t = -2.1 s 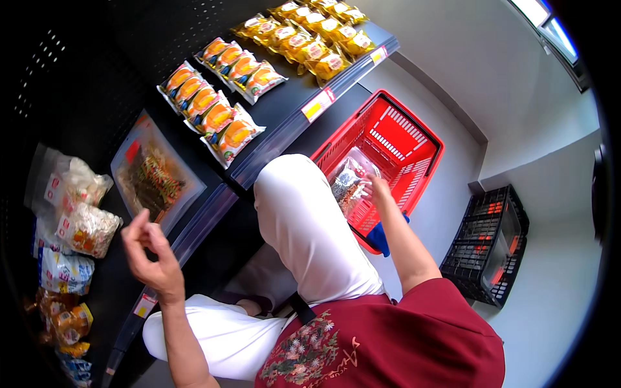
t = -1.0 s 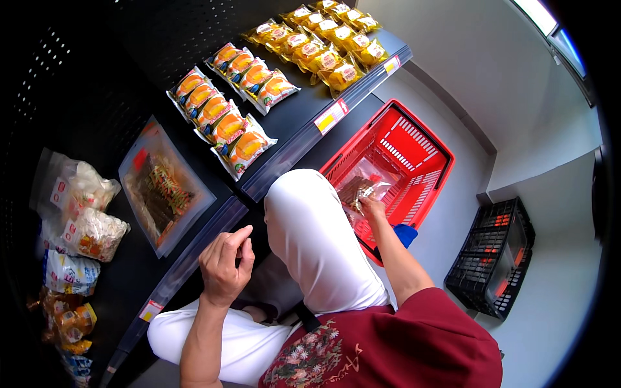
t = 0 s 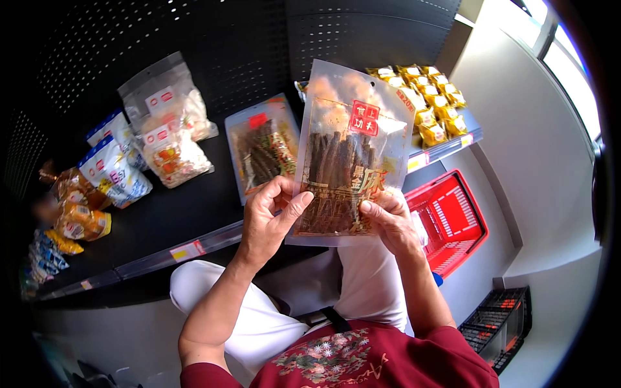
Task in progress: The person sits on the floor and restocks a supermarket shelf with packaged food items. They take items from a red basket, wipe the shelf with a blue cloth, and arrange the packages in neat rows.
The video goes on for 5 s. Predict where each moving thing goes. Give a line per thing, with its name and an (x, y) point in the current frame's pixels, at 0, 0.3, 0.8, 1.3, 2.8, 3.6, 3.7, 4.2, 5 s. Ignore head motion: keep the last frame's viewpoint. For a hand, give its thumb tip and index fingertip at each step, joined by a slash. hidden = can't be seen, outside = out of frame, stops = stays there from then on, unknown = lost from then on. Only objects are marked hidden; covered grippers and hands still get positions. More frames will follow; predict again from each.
clear bag of dark jerky sticks: (349, 155) (319, 176) (281, 163) (266, 150) stops
clear bag of dark jerky sticks: (418, 228) hidden hidden hidden hidden (409, 234) (411, 236) (408, 236) (430, 162)
left hand: (308, 197)/(304, 195) (286, 203)/(282, 209) (251, 179)/(252, 185) (239, 163)/(242, 164) (236, 170)/(226, 160) (286, 195)/(288, 182) (306, 204)/(311, 190) (324, 216)/(335, 204) (334, 216)/(325, 191)
right hand: (366, 205)/(352, 192) (335, 209)/(326, 196) (310, 187)/(312, 178) (298, 149)/(300, 144) (389, 158)/(387, 150) (396, 246)/(397, 251) (396, 246)/(397, 250) (396, 242)/(399, 243) (436, 202)/(436, 179)

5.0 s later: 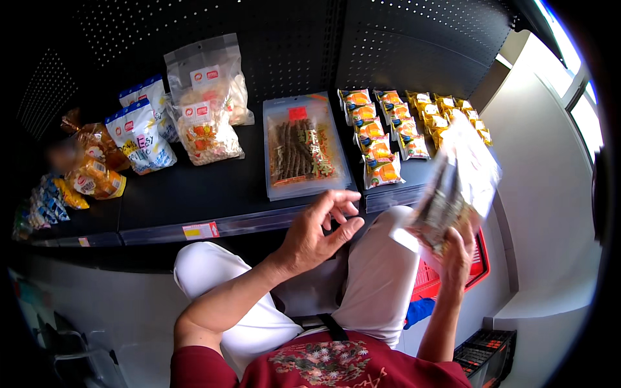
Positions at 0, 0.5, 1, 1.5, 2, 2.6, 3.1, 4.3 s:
clear bag of dark jerky sticks: (452, 192) (326, 150) (307, 139) (304, 143) stops
red shopping basket: (466, 262) (466, 262) (466, 262) (466, 262) (466, 262) (466, 262) (466, 262) (456, 253)
blue cloth: (419, 311) (419, 311) (419, 311) (419, 311) (419, 311) (419, 311) (419, 311) (442, 296)
left hand: (360, 224)/(356, 199) (308, 185)/(305, 169) (281, 151)/(279, 160) (278, 157)/(273, 149) (273, 157)/(267, 148) (265, 159)/(257, 149) (257, 155)/(253, 137) (347, 236)/(359, 228)
right hand: (452, 230)/(455, 209) (345, 184)/(346, 170) (341, 152)/(339, 145) (338, 157)/(341, 144) (339, 158)/(346, 144) (352, 154)/(355, 144) (443, 235)/(443, 227) (441, 291)/(441, 293)

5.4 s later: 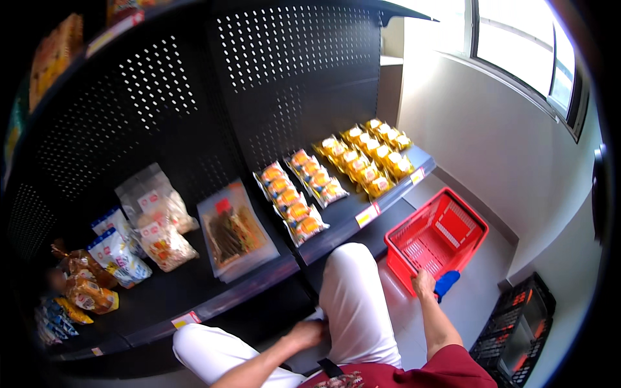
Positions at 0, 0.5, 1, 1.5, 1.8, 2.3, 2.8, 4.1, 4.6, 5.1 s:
red shopping basket: (437, 239) (433, 236) (425, 238) (441, 232) (438, 230) (446, 219) (443, 218) (445, 219) (443, 213) (443, 213)
blue cloth: (446, 283) (443, 279) (449, 283) (448, 285) (444, 279) (459, 259) (461, 254) (457, 261) (449, 267) (449, 267)
left hand: (324, 337)/(325, 330) (349, 358)/(350, 349) (367, 368)/(370, 363) (376, 341)/(376, 338) (375, 340)/(375, 337) (371, 340)/(371, 339) (377, 336)/(379, 335) (376, 302)/(376, 302) (339, 223)/(334, 224) (307, 237)/(280, 226)
right hand: (411, 276)/(418, 276) (408, 274)/(415, 271) (418, 287)/(423, 282) (416, 286)/(412, 289) (405, 279)/(407, 272) (424, 260)/(427, 255) (428, 256)/(431, 251) (419, 266)/(419, 263) (425, 255)/(420, 255) (337, 216)/(330, 195)

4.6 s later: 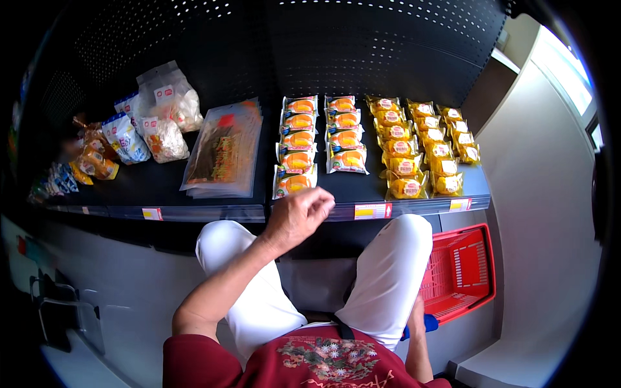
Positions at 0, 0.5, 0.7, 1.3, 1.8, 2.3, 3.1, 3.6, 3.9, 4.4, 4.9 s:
white and orange cake packet: (295, 182) (295, 182) (293, 184) (336, 185) (437, 265) hidden hidden hidden hidden hidden hidden
white and orange cake packet: (296, 159) (296, 159) (296, 159) (296, 159) (296, 159) (299, 166) (312, 173) (447, 201) (435, 268) hidden hidden
left hand: (331, 205)/(328, 202) (292, 197)/(271, 169) (294, 199)/(272, 171) (302, 194)/(296, 173) (293, 177)/(279, 141) (301, 178)/(290, 158) (307, 180)/(288, 149) (324, 173)/(326, 163) (327, 165)/(321, 154) (337, 161)/(325, 154) (339, 165)/(334, 161)
right hand: (409, 290)/(406, 286) (335, 196)/(344, 167) (314, 191)/(328, 172) (339, 200)/(349, 185) (434, 269)/(439, 265) (425, 252)/(429, 247) (327, 179)/(335, 162) (451, 211)/(454, 203) (437, 266)/(441, 267) (443, 218)/(445, 210) (349, 164)/(369, 145)

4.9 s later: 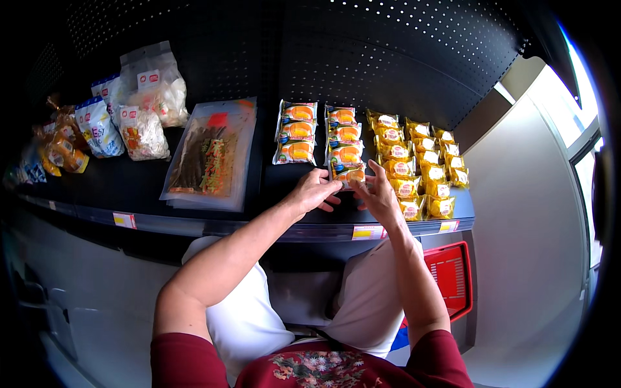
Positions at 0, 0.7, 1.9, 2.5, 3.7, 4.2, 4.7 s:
white and orange cake packet: (347, 175) (440, 221) hidden hidden hidden hidden hidden
white and orange cake packet: (295, 151) (295, 151) (314, 178) (344, 190) hidden hidden hidden
left hand: (342, 182)/(333, 176) (336, 174)/(328, 153) (315, 183)/(288, 154) (337, 193)/(334, 172) (328, 151)/(320, 148) (338, 154)/(322, 146) (340, 160)/(342, 160)
right hand: (352, 183)/(371, 163) (446, 229)/(452, 219) (374, 189)/(377, 172) (356, 182)/(353, 176) (450, 221)/(450, 214) (348, 156)/(370, 140) (355, 164)/(363, 162)

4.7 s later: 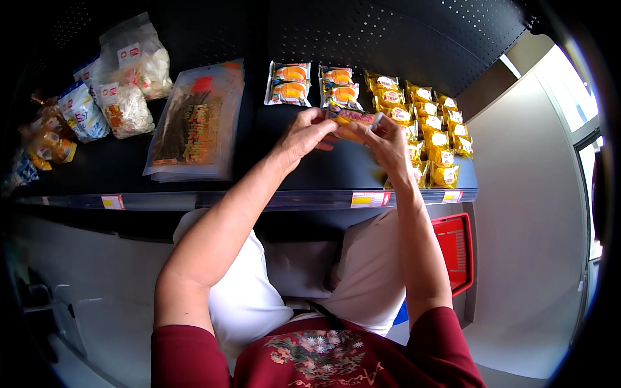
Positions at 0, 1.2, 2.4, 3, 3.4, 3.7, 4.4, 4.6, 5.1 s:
white and orange cake packet: (288, 92) (306, 127) (346, 150) (426, 264) hidden hidden hidden hidden hidden
white and orange cake packet: (340, 94) (340, 94) (340, 94) (340, 94) (340, 94) (340, 94) (326, 112) (323, 131) (336, 142)
left hand: (335, 121)/(337, 122) (312, 144)/(308, 115) (342, 137)/(338, 132) (315, 118)/(316, 123) (311, 117)/(311, 121) (312, 111)/(311, 116) (306, 108)/(305, 112) (310, 117)/(315, 123) (322, 126)/(330, 128)
right hand: (352, 126)/(361, 124) (408, 258)/(412, 259) (367, 144)/(358, 134) (433, 259)/(434, 258) (422, 245)/(422, 242) (430, 150)/(431, 136) (321, 119)/(325, 103) (319, 139)/(326, 123) (334, 160)/(350, 140)

